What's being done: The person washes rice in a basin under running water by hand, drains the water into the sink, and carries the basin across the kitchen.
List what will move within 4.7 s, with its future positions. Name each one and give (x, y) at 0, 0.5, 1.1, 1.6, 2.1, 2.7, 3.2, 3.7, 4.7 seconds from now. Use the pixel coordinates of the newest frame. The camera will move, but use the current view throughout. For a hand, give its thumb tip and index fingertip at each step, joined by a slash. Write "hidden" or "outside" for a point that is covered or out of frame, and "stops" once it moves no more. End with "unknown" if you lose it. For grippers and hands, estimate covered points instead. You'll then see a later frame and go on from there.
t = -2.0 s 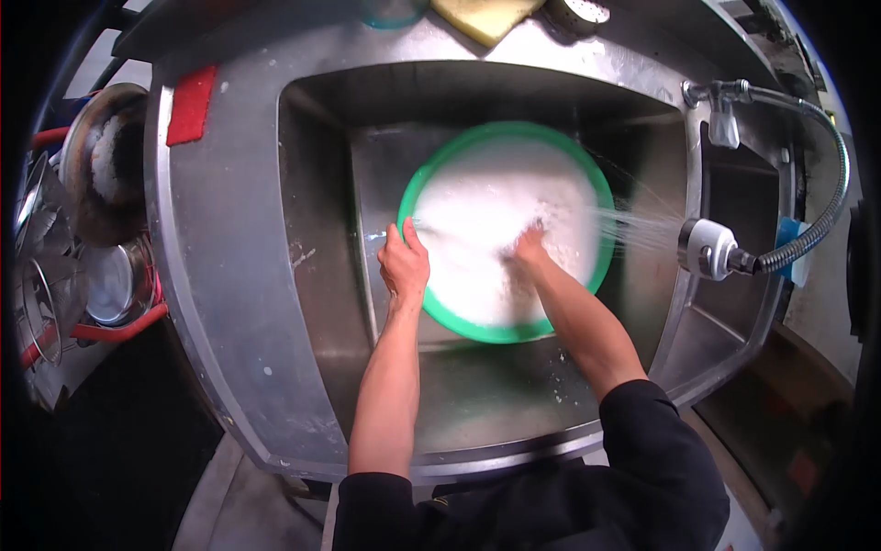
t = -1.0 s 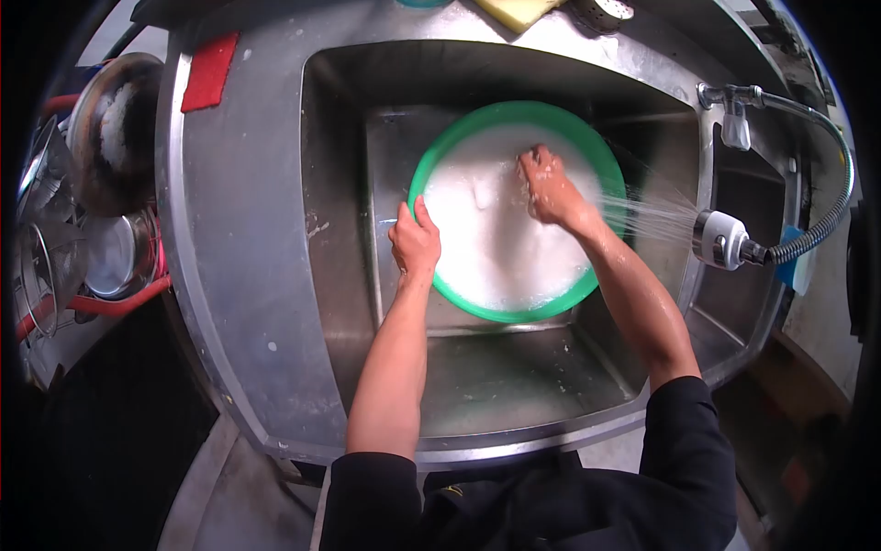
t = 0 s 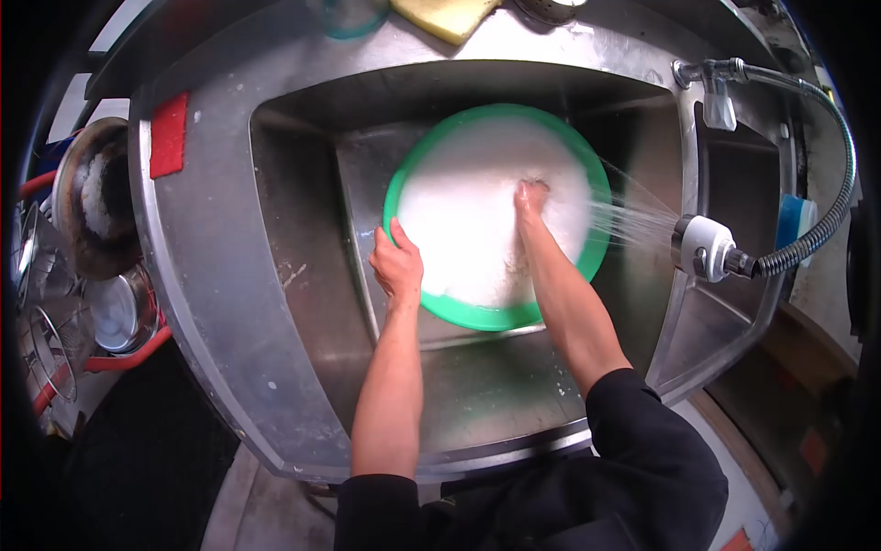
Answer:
left hand: (395, 222)/(394, 235) (395, 222)/(394, 231) (395, 220)/(395, 233) (394, 221)/(393, 234) (393, 220)/(393, 235) (394, 221)/(392, 232) (393, 219)/(393, 233) (394, 222)/(395, 239) (451, 229)/(434, 203)
right hand: (505, 195)/(517, 183) (504, 151)/(516, 142) (494, 242)/(511, 218) (526, 228)/(538, 205) (529, 196)/(528, 187) (529, 232)/(506, 230) (457, 197)/(465, 176) (495, 244)/(500, 228) (490, 226)/(501, 216)

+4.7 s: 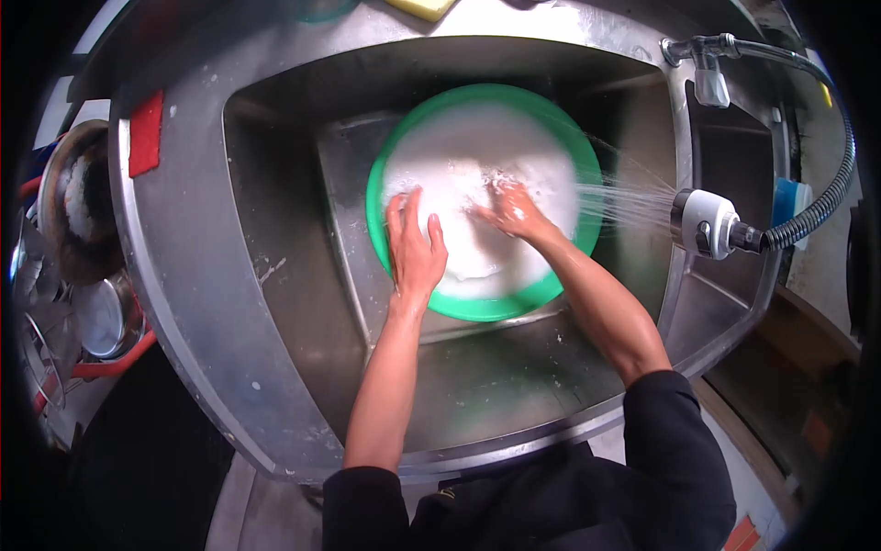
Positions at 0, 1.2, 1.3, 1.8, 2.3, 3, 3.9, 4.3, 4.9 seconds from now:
white rice: (480, 202) (504, 199) (505, 202) (488, 207) (520, 197) (510, 205) (501, 200) (504, 199) (518, 199)
left hand: (435, 217)/(416, 189) (513, 167)/(519, 162) (516, 180)/(525, 172) (460, 182)/(438, 193) (523, 178)/(520, 166) (546, 162)/(549, 163) (541, 185)/(523, 166) (494, 168)/(481, 176) (551, 154)/(558, 159)
right hand: (477, 213)/(489, 204) (531, 156)/(514, 150) (514, 163)/(507, 153) (526, 187)/(535, 188) (545, 150)/(523, 142) (549, 177)/(538, 168) (538, 220)/(544, 200) (532, 167)/(511, 175) (558, 163)/(549, 148)

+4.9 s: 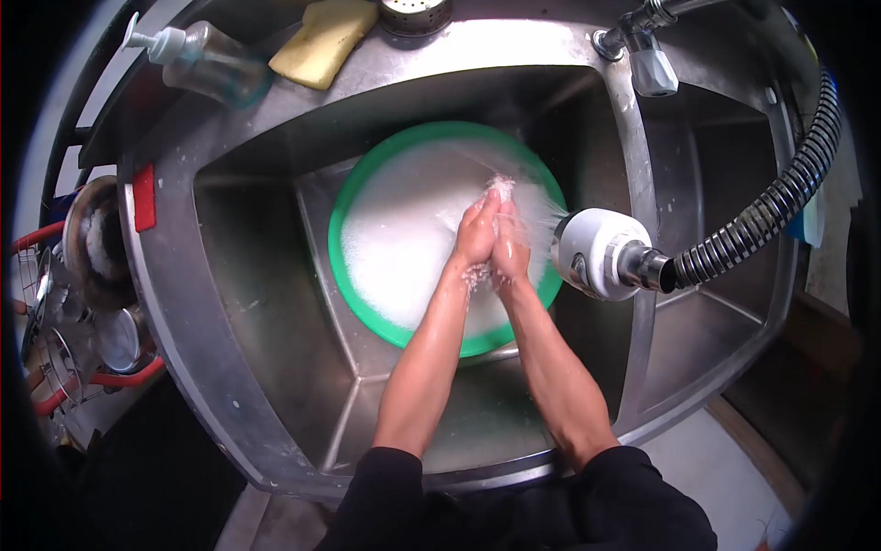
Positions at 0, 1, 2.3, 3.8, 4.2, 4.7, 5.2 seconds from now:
white rice: (457, 238) (443, 240) (441, 251) stops
left hand: (494, 187)/(509, 190) (438, 255)/(418, 225) (330, 277)/(331, 284) (361, 300)/(377, 287) (361, 281)/(380, 269) (360, 287)/(379, 273) (356, 288)/(376, 274)
right hand: (502, 195)/(499, 180) (470, 258)/(478, 228) (687, 79)/(625, 63) (519, 169)/(541, 141) (514, 166)/(541, 143) (506, 159)/(539, 152) (502, 143)/(543, 159)

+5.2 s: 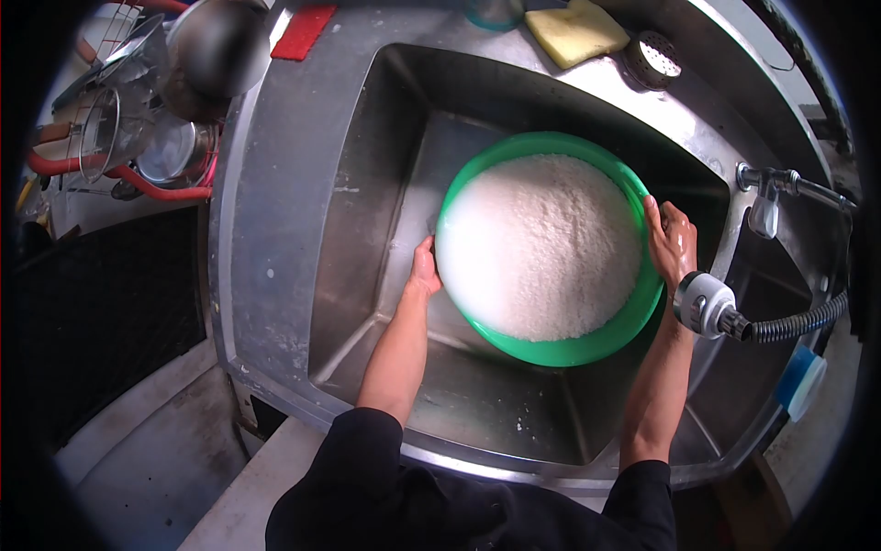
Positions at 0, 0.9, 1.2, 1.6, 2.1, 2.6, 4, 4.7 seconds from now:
left hand: (433, 234)/(456, 232) (437, 235)/(463, 232) (434, 237)/(457, 235) (432, 238)/(458, 234) (432, 235)/(456, 233) (431, 234)/(460, 231) (432, 237)/(457, 234) (423, 236)/(444, 245)

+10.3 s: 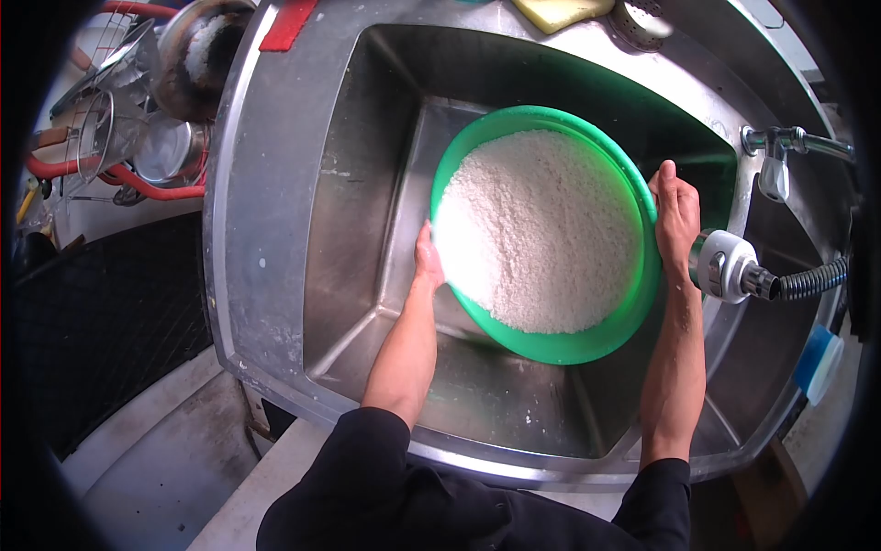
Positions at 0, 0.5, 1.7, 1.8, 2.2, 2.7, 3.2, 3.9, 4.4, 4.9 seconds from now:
green plastic basin: (545, 234) (546, 233) (546, 234) (546, 233) (547, 235) (412, 378) (488, 519) (649, 542) (659, 545) (658, 538)
white rice: (540, 231) (540, 231) (540, 229) (541, 229) (541, 233) (394, 383) (473, 517) (645, 546) (649, 550) (650, 541)
left hand: (425, 221)/(451, 218) (426, 218)/(449, 215) (425, 217)/(449, 215) (425, 217)/(449, 216) (420, 220)/(442, 229) (197, 394)/(252, 410) outside (555, 461)/(585, 455) (583, 447)/(618, 449) (574, 438)/(608, 438)

